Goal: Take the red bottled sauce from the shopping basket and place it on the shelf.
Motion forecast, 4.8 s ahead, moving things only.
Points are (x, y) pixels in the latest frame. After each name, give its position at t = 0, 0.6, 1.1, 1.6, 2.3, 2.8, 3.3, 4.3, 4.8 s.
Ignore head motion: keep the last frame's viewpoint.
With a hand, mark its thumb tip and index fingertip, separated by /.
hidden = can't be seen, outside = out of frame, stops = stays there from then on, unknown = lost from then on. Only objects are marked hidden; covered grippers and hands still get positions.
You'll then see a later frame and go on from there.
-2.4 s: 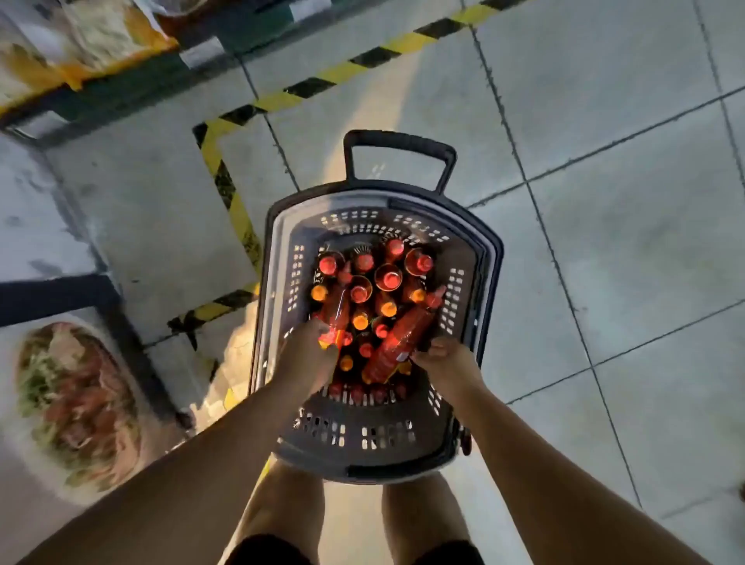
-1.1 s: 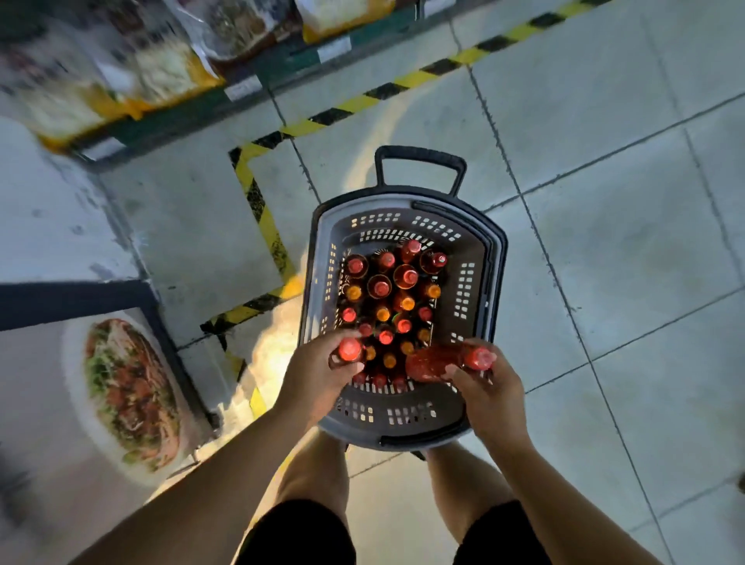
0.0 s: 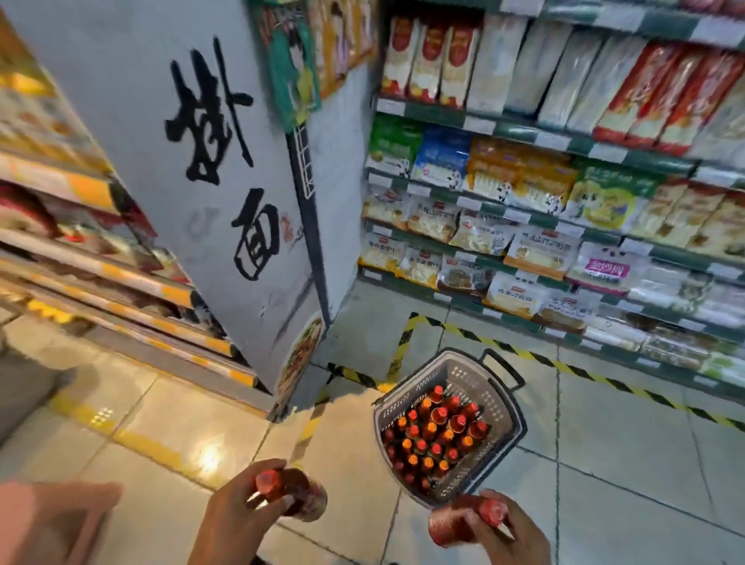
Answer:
red sauce bottle: (297, 492) (35, 561) outside outside (79, 428) (181, 394) (208, 383) hidden hidden
red sauce bottle: (462, 520) (188, 523) (64, 498) (61, 424) (134, 433) (217, 395) (232, 392) hidden hidden
right hand: (455, 523)/(468, 492) (203, 513)/(213, 490) (96, 498)/(95, 477) (91, 434)/(88, 417) (151, 440)/(154, 427) (224, 386)/(226, 385) (237, 384)/(238, 385) unknown

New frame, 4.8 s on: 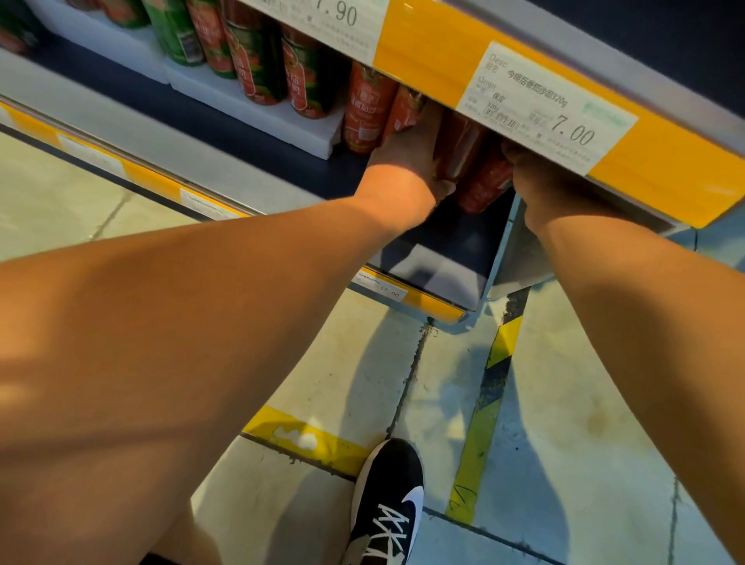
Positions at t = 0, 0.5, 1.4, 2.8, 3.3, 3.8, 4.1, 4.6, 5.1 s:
red sauce bottle: hidden (446, 171) outside hidden hidden hidden hidden hidden hidden
red sauce bottle: hidden (493, 189) outside hidden hidden hidden hidden hidden hidden

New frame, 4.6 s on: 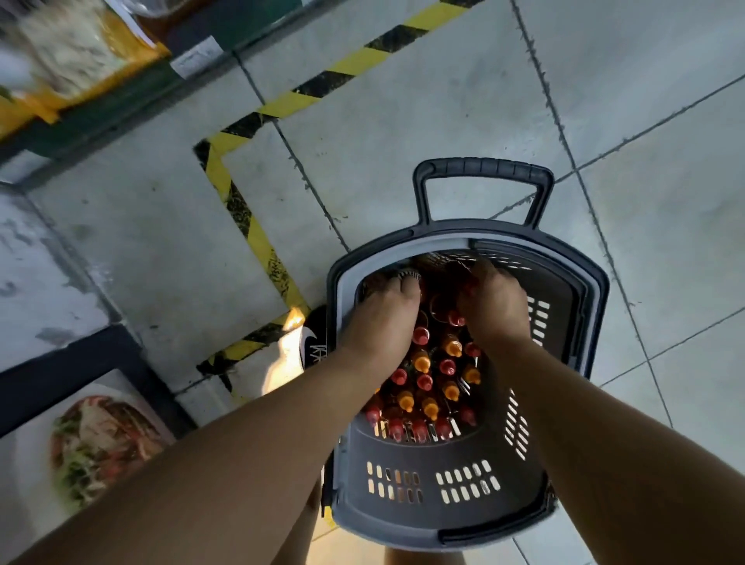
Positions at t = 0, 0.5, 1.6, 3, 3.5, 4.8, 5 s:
red sauce bottle: (437, 345) (459, 413) hidden hidden outside outside outside
red sauce bottle: (488, 327) (548, 420) hidden hidden outside outside outside
left hand: (401, 308)/(405, 291) (445, 450)/(436, 403) unknown
right hand: (471, 298)/(473, 278) (577, 484)/(603, 474) unknown

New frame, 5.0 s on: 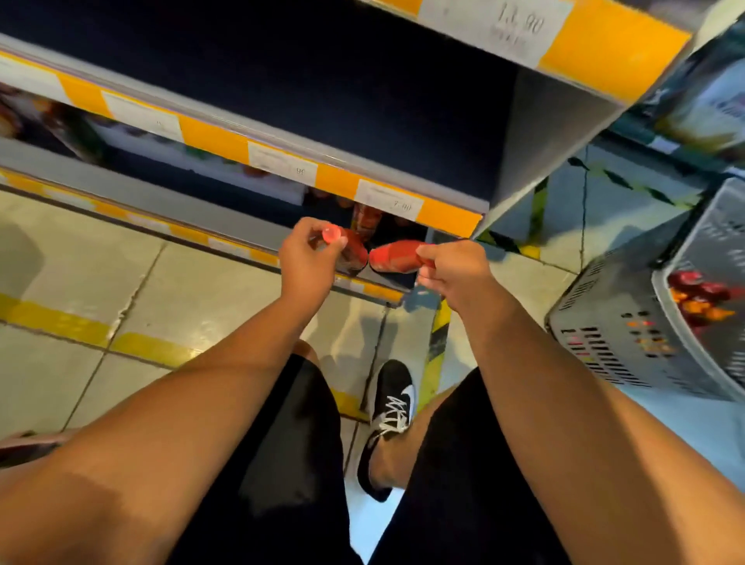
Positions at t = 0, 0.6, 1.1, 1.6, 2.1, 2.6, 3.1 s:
red sauce bottle: (348, 249) (370, 243) (366, 242) (364, 245) (362, 245) (364, 245) (364, 228)
red sauce bottle: (399, 256) (394, 248) (393, 249) (391, 254) (389, 252) (387, 253) (397, 238)
left hand: (342, 239)/(334, 237) (378, 224)/(367, 211) (373, 228)/(361, 206) (380, 228)/(363, 207) (377, 226)/(364, 205) (375, 230)/(364, 209) (330, 285)/(316, 273)
right hand: (418, 257)/(428, 260) (400, 232)/(401, 243) (395, 229)/(406, 231) (398, 237)/(411, 233) (396, 224)/(407, 234) (388, 233)/(400, 236) (367, 293)/(378, 278)

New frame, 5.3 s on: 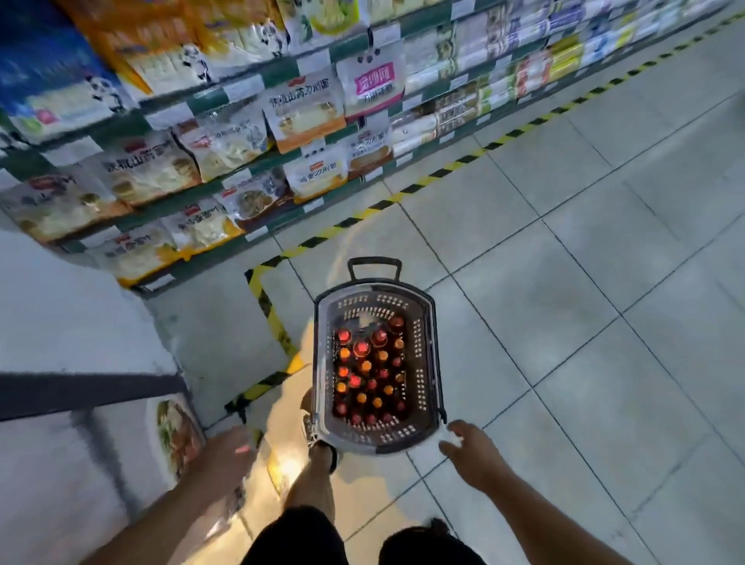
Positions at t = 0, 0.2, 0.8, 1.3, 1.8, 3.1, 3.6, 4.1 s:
red sauce bottle with orange label: (343, 338) (343, 338) (345, 326) (348, 330) (347, 324) hidden hidden outside
red sauce bottle with orange label: (362, 350) (362, 350) (362, 350) (366, 345) (411, 362) hidden hidden outside
left hand: (259, 451)/(259, 436) (302, 345)/(303, 339) (354, 334)/(351, 323) (351, 332)/(354, 331) (355, 342)/(356, 328) unknown
right hand: (439, 446)/(446, 432) (401, 413)/(402, 410) (359, 352)/(364, 337) (368, 351)/(369, 346) (417, 378)/(419, 361) unknown

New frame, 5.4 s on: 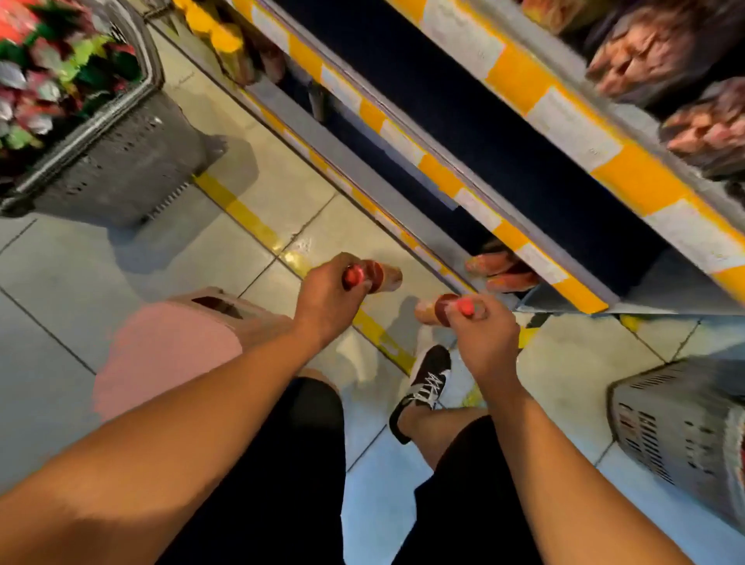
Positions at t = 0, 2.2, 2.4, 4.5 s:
red sauce bottle with orange label: (375, 277) (468, 223) (468, 220) hidden
red sauce bottle with orange label: (442, 310) (476, 256) (478, 257) hidden
left hand: (369, 285)/(362, 270) (477, 202)/(483, 188) (474, 208)/(482, 192) outside
right hand: (452, 311)/(459, 310) (485, 244)/(481, 247) (485, 245)/(486, 244) outside

